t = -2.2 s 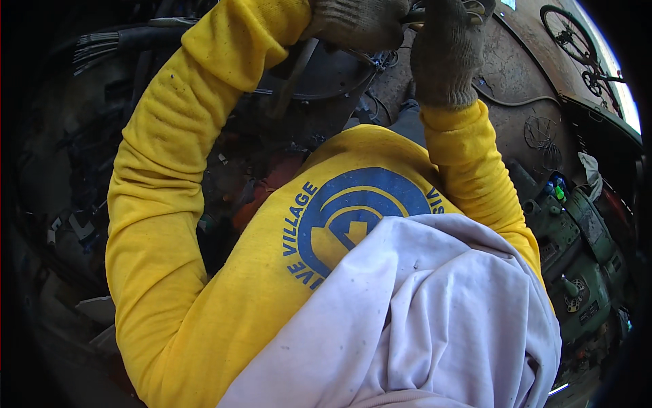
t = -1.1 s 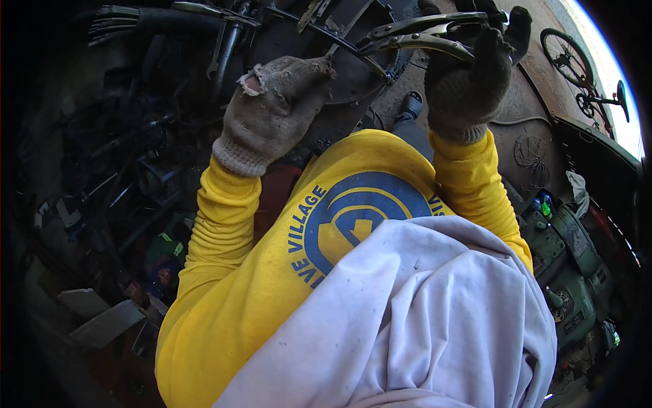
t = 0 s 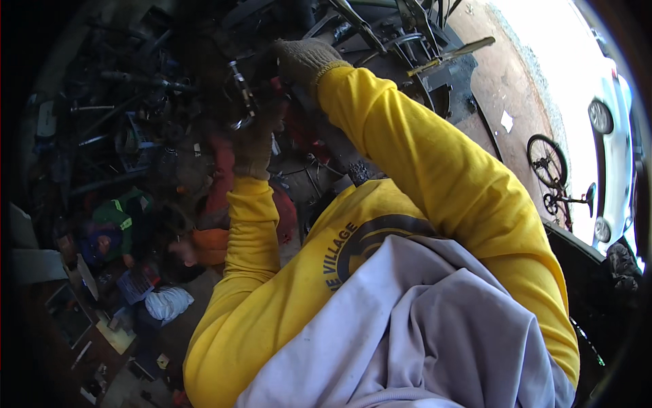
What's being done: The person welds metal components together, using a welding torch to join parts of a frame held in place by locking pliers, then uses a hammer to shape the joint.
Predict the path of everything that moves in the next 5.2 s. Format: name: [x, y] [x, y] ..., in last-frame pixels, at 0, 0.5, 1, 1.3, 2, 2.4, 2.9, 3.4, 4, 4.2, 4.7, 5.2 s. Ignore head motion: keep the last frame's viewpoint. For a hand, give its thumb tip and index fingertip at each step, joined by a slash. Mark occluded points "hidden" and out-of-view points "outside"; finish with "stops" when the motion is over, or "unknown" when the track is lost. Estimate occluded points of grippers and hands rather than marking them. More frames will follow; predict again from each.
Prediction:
silver locking pliers: [243, 94] [250, 89] [254, 108] [300, 84] [302, 77] [303, 79] [306, 77] [310, 79] [313, 83] [314, 81] [308, 81] [303, 76]
metal-handled hammer: [317, 29] [327, 33] [391, 146] [429, 155] [398, 178] [396, 178] [413, 147] [402, 149] [404, 145] [414, 137] [418, 140] [417, 156]
left hand: [279, 112]/[269, 96] [285, 105]/[290, 100] [279, 117]/[275, 99] [329, 90]/[309, 65] [330, 91]/[307, 67] [330, 91]/[307, 69] [337, 91]/[312, 64] [337, 94]/[313, 65] [339, 97]/[318, 68] [339, 97]/[319, 67] [335, 97]/[308, 68] [332, 95]/[308, 64]
right hand: [269, 69]/[278, 51] [294, 80]/[299, 71] [404, 171]/[418, 124] [432, 185]/[439, 167] [424, 197]/[428, 170] [425, 194]/[430, 172] [428, 171]/[438, 161] [425, 173]/[430, 157] [429, 170]/[433, 159] [433, 166]/[437, 156] [434, 167]/[439, 157] [432, 185]/[430, 169]

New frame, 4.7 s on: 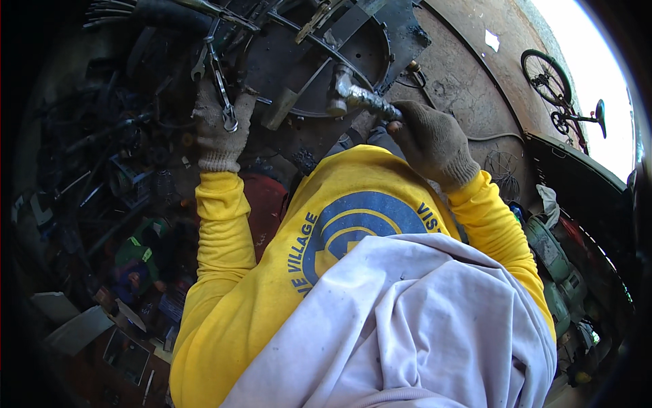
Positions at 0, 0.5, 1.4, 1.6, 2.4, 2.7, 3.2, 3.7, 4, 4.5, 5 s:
silver locking pliers: [220, 85] [211, 84] [210, 100] [215, 105] [221, 165] [218, 147] [376, 72] hidden hidden hidden hidden
metal-handled hammer: [364, 98] [370, 117] [420, 8] outside hidden hidden hidden hidden hidden hidden hidden
left hand: [253, 88]/[217, 70] [247, 88]/[215, 66] [241, 101]/[213, 83] [242, 109]/[215, 91] [239, 167]/[217, 146] [243, 144]/[223, 115] [377, 38]/outside [400, 47]/[410, 43] [425, 55]/[430, 51] [395, 55]/[397, 49] [394, 57]/[403, 27]
right hand: [388, 128]/[394, 112] [392, 149]/[389, 129] [426, 39]/[422, 31] outside outside outside [483, 54]/[484, 5] [433, 14]/outside [427, 11]/outside [445, 21]/outside [448, 11]/outside

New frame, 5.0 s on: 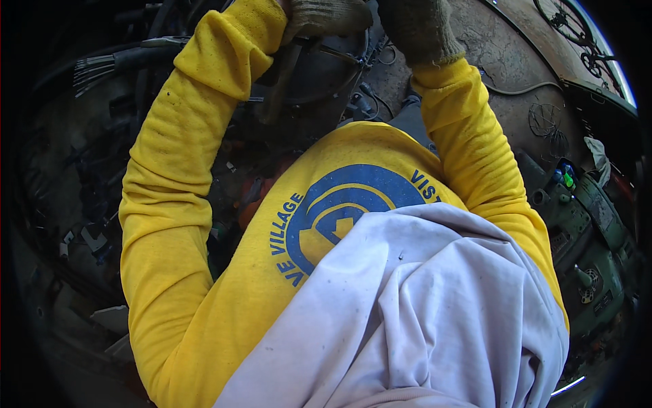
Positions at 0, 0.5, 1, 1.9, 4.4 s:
left hand: [365, 21]/outside [370, 18]/outside [377, 6]/outside [358, 3]/outside [324, 90]/[301, 52]
right hand: outside outside outside outside [475, 108]/[476, 109]

